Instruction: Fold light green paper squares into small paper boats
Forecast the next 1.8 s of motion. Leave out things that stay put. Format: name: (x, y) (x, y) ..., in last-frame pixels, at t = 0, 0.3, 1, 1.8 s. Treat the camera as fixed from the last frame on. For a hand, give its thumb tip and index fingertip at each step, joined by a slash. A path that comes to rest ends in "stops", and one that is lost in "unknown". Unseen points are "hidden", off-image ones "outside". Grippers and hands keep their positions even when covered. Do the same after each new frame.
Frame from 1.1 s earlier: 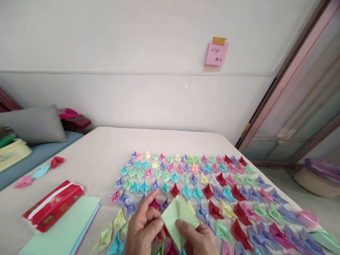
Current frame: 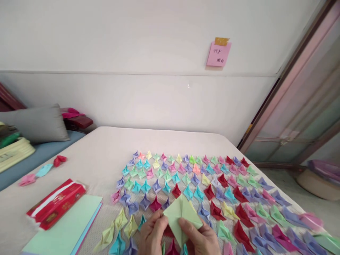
light green folded paper: (182, 217) (178, 218) (181, 215) (171, 215)
left hand: (170, 211)/(169, 216) (170, 212)/(166, 227) (180, 222)/(179, 215) (163, 205)/(156, 195)
right hand: (178, 217)/(178, 214) (175, 220)/(175, 216) (183, 214)/(184, 214) (182, 227)/(175, 208)

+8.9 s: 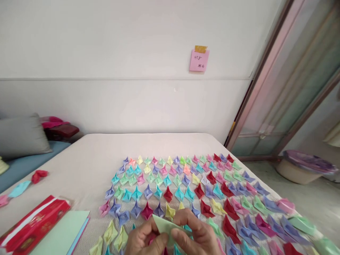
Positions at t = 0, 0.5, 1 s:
light green folded paper: (167, 229) (163, 223) (169, 232)
right hand: (174, 230)/(175, 235) (174, 218)/(176, 231) (176, 234)/(180, 240)

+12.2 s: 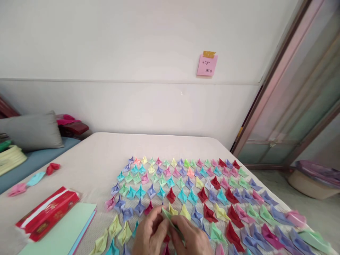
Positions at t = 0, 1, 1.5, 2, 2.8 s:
light green folded paper: (169, 220) (176, 228) (172, 232) (172, 230) (169, 226)
left hand: (168, 214)/(168, 208) (176, 245)/(173, 226) (170, 238)/(163, 235) (172, 228)/(169, 230) (169, 222)/(169, 230)
right hand: (170, 224)/(168, 226) (174, 217)/(174, 222) (175, 225)/(178, 230) (174, 230)/(178, 233) (173, 231)/(175, 218)

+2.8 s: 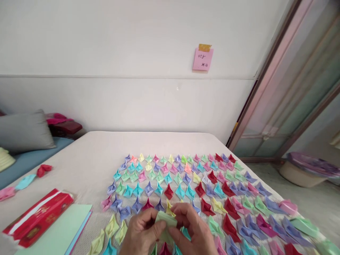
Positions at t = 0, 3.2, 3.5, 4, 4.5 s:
light green folded paper: (166, 223) (160, 233) (156, 228) (155, 226) (157, 220)
left hand: (166, 219)/(167, 227) (156, 213)/(155, 218) (154, 209)/(154, 212) (151, 206)/(153, 212) (155, 206)/(151, 201)

